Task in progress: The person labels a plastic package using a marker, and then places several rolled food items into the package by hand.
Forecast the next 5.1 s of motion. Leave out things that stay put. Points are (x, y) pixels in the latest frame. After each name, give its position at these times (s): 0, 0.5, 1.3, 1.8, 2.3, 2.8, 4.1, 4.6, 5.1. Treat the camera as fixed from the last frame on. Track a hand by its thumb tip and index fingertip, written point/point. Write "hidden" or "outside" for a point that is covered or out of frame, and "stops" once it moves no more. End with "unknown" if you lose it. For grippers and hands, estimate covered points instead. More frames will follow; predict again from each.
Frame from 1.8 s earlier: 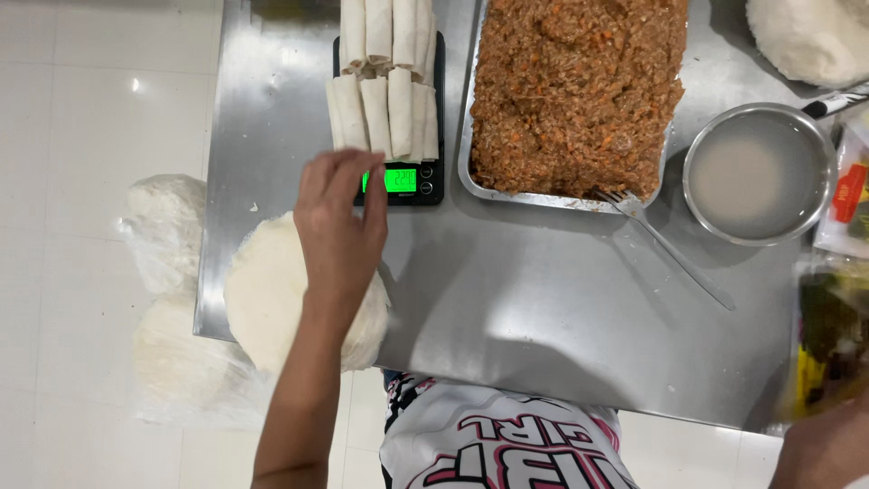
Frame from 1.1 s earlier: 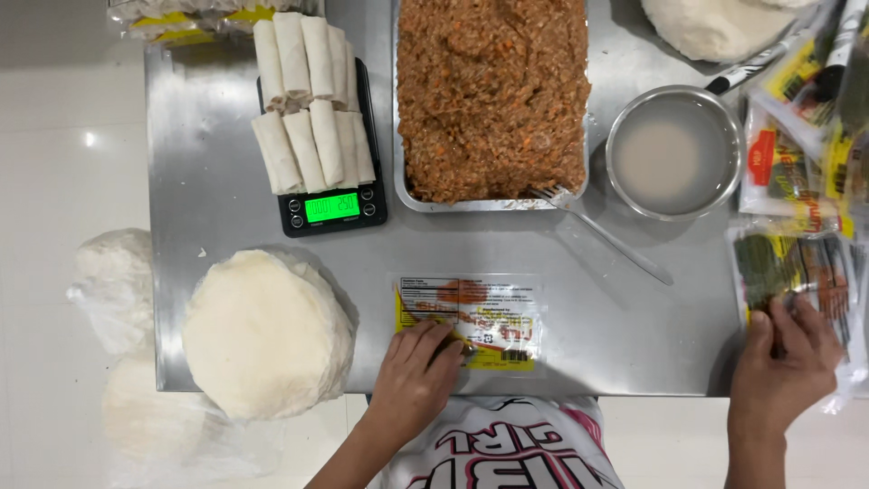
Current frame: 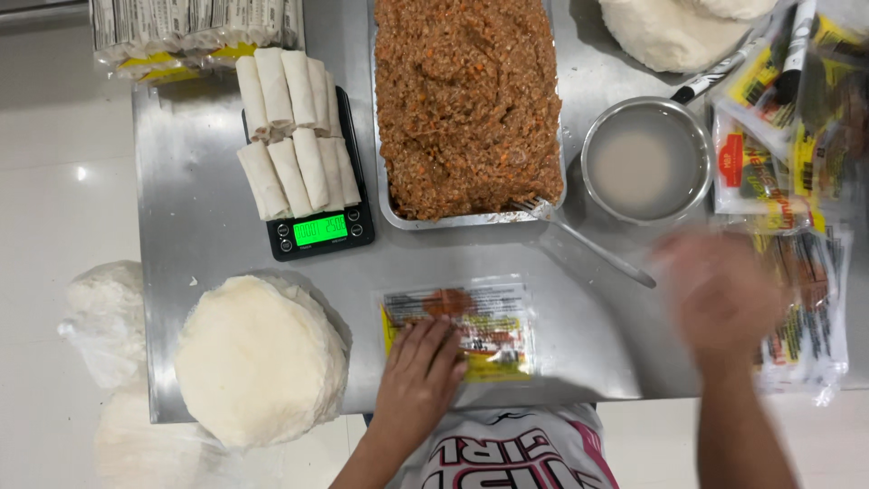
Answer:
clear and yellow printed plastic package: (456, 321) (455, 302) stops
white marker with black end: (798, 41) (812, 43) (435, 334) (428, 335) (422, 359) (425, 358) (340, 362) (350, 378) (342, 382)
black marker cap: (787, 84) (673, 199) (499, 375) (507, 341) stops
left hand: (466, 363)/(460, 334) (455, 329)/(456, 313) (486, 339)/(447, 343) (471, 309)/(466, 297) (452, 322)/(436, 357) (451, 325)/(440, 359) (356, 327)/(357, 313) (380, 333)/(370, 363) (373, 333)/(359, 353)
right hand: (696, 248)/(741, 255) (793, 96)/(794, 80) (487, 384)/(506, 403) (504, 344)/(500, 320) stops

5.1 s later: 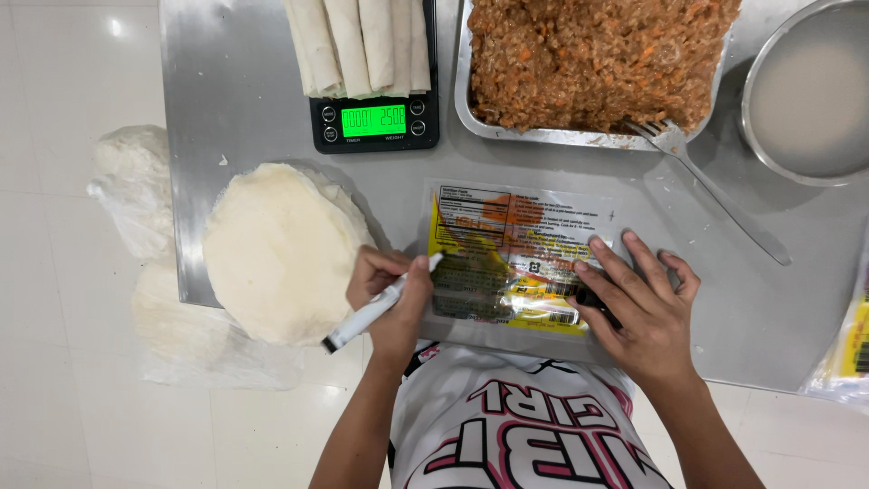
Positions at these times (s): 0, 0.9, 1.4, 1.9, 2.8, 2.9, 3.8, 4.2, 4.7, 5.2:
clear and yellow printed plastic package: (519, 235) (519, 235) (519, 235) (519, 235) (519, 235) (519, 235) (532, 223) stops
white marker with black end: (380, 304) (382, 308) (395, 300) (410, 302) (372, 319) (370, 324) (474, 336) (483, 338) (435, 314) (393, 332)
left hand: (420, 255)/(401, 274) (409, 260)/(403, 294) (425, 254)/(412, 290) (447, 257)/(431, 292) (402, 272)/(397, 305) (400, 278)/(394, 310) (516, 294)/(497, 330) (521, 291)/(501, 333) (480, 275)/(472, 280) (425, 289)/(411, 311)
right hand: (574, 295)/(574, 269) (575, 295)/(575, 267) (574, 294)/(575, 268) (576, 295)/(577, 268) (576, 295)/(576, 267) (576, 296)/(576, 267) (580, 284)/(587, 256) stops

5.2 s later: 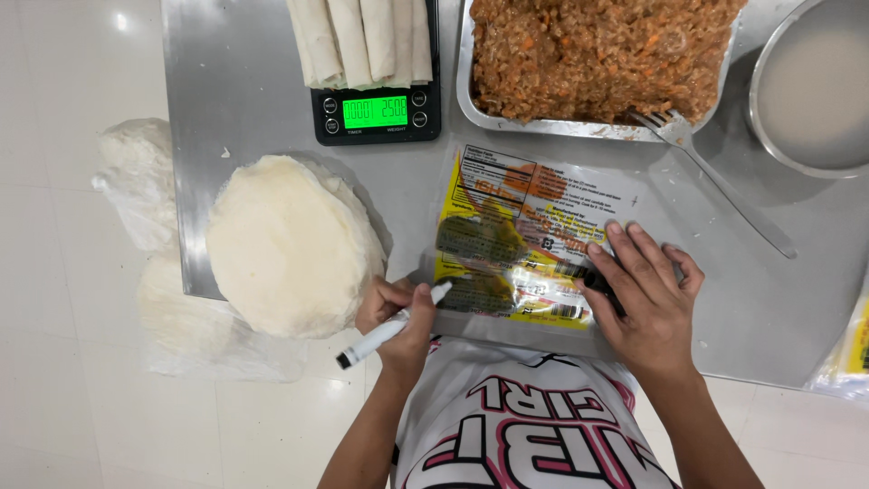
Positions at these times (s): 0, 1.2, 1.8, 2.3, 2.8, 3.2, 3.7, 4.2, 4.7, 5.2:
clear and yellow printed plastic package: (532, 216) (532, 216) (532, 216) (532, 216) (533, 216) (497, 247) (443, 242) (468, 225) (419, 222) (406, 200)
white marker with black end: (392, 326) (393, 326) (378, 331) (477, 304) outside hidden hidden hidden hidden hidden
black marker cap: (595, 280) (594, 279) (599, 313) (536, 350) outside hidden hidden hidden hidden hidden
left hand: (424, 283)/(411, 306) (426, 290)/(408, 320) (417, 292)/(401, 314) (532, 312)/(494, 320) (515, 210)/(550, 162) (453, 256)/(416, 279) (372, 241)/(365, 228) (386, 230)/(375, 222) (354, 197)/(322, 130) outside
right hand: (580, 278)/(589, 251) (581, 278)/(587, 252) (582, 319)/(591, 283) (515, 358)/(544, 366) outside (518, 325)/(560, 242) (502, 280)/(506, 215) (508, 240)/(520, 216) (483, 233)/(509, 211) outside

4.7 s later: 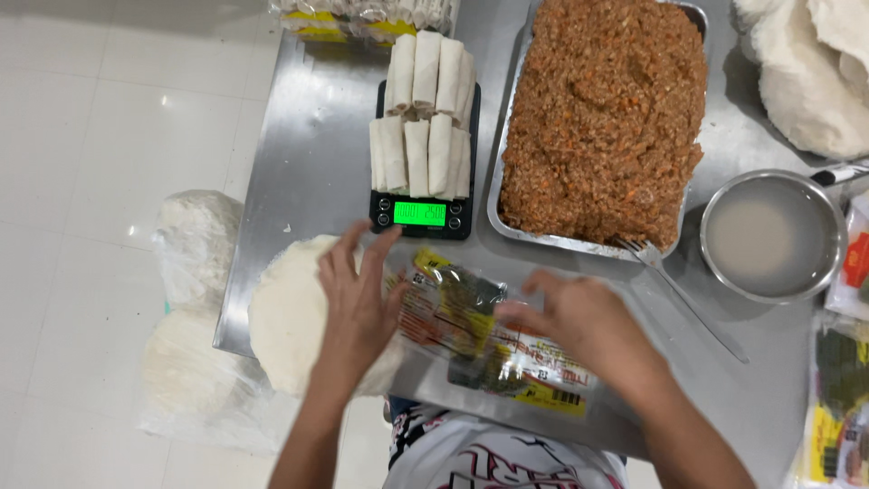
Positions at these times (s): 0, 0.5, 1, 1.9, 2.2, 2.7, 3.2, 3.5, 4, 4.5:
clear and yellow printed plastic package: (448, 306) (438, 286) stops
bunch of white spring rolls: (428, 73) (426, 75) (499, 67) (638, 358) (635, 355) (703, 393) (674, 378) (683, 386) (661, 373) (665, 372)
bunch of white spring rolls: (463, 86) (441, 95) (512, 98) (630, 326) stops
left hand: (405, 279)/(397, 228) (412, 69)/(413, 56) (468, 97)/(436, 23) (627, 371)/(631, 328) (632, 373)/(621, 319) (647, 376)/(650, 342) (647, 394)/(654, 343) (599, 339)/(595, 296) (626, 368)/(636, 330) (607, 349)/(615, 311)
right hand: (508, 319)/(526, 304) (433, 70)/(452, 74) (507, 104)/(549, 21) (647, 380)/(678, 327) (644, 382)/(674, 333) (715, 368)/(696, 339) (673, 366)/(669, 321) (675, 364)/(669, 333) (645, 360)/(644, 328) (662, 361)/(669, 333)

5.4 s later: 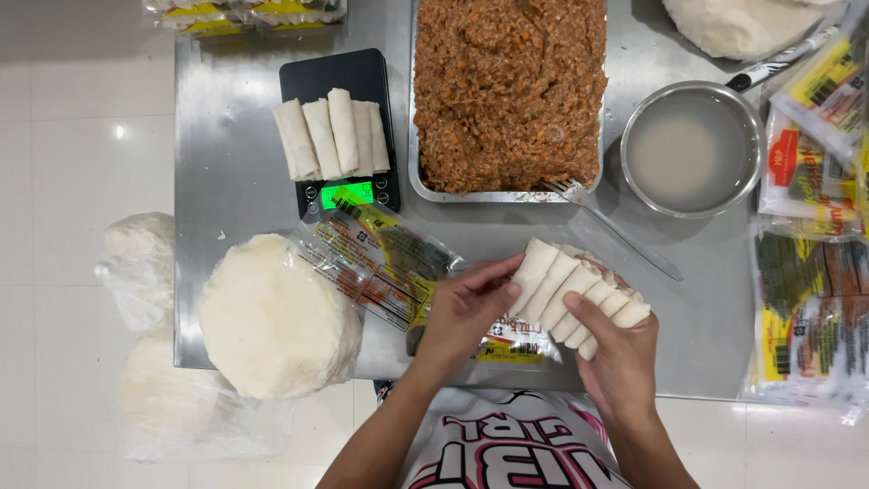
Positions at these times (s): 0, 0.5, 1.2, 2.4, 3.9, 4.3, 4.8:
clear and yellow printed plastic package: (376, 259) (376, 259) (388, 280) (397, 307) (438, 281) (446, 312) (419, 295)
bunch of white spring rolls: (577, 297) (555, 309) (553, 305) (489, 346) (417, 267) (416, 303) (396, 281)
bunch of white spring rolls: (535, 263) (535, 263) (535, 263) (535, 263) (535, 263) (535, 263) (548, 276)
left hand: (519, 290)/(521, 256) (494, 293)/(506, 264) (440, 394)/(418, 349) (467, 377)/(444, 307) (484, 360)/(497, 338) (395, 261)/(376, 231) (531, 294)/(525, 251)
right hand: (566, 293)/(579, 259) (532, 309)/(552, 282) (563, 333)/(590, 269) (495, 372)/(518, 307) (477, 306)/(451, 272) (486, 354)/(464, 325) (564, 283)/(596, 244)

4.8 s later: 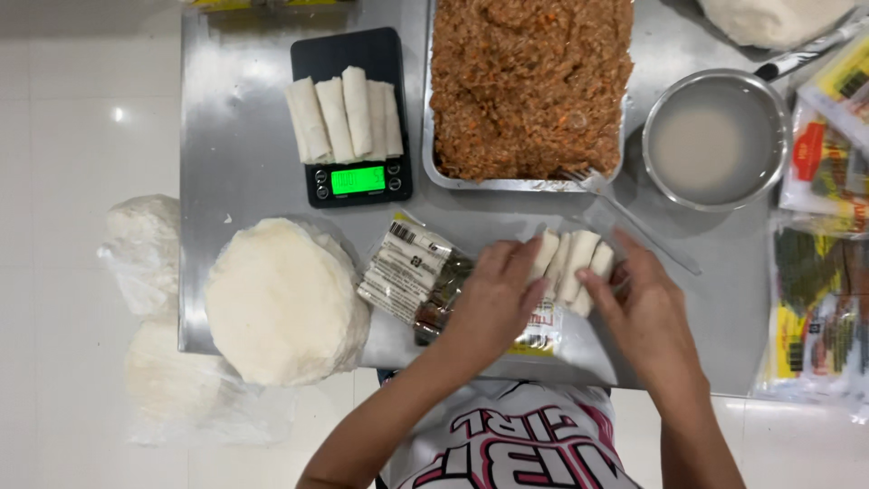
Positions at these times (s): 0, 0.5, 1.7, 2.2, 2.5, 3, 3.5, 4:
bunch of white spring rolls: (570, 268) (627, 278) (694, 311) (683, 298) (707, 303) (680, 302) (679, 304) (682, 325)
left hand: (546, 286)/(541, 242) (584, 310)/(577, 254) (644, 330)/(634, 288) (601, 315)/(621, 270) (565, 275)/(570, 238) (588, 295)/(596, 260) (580, 284)/(584, 249) (591, 310)/(614, 287)
right hand: (581, 276)/(614, 236) (598, 310)/(625, 261) (674, 288)/(655, 271) (611, 285)/(617, 248) (636, 278)/(642, 245) (620, 285)/(628, 259) (628, 295)/(643, 272) (636, 318)/(652, 282)

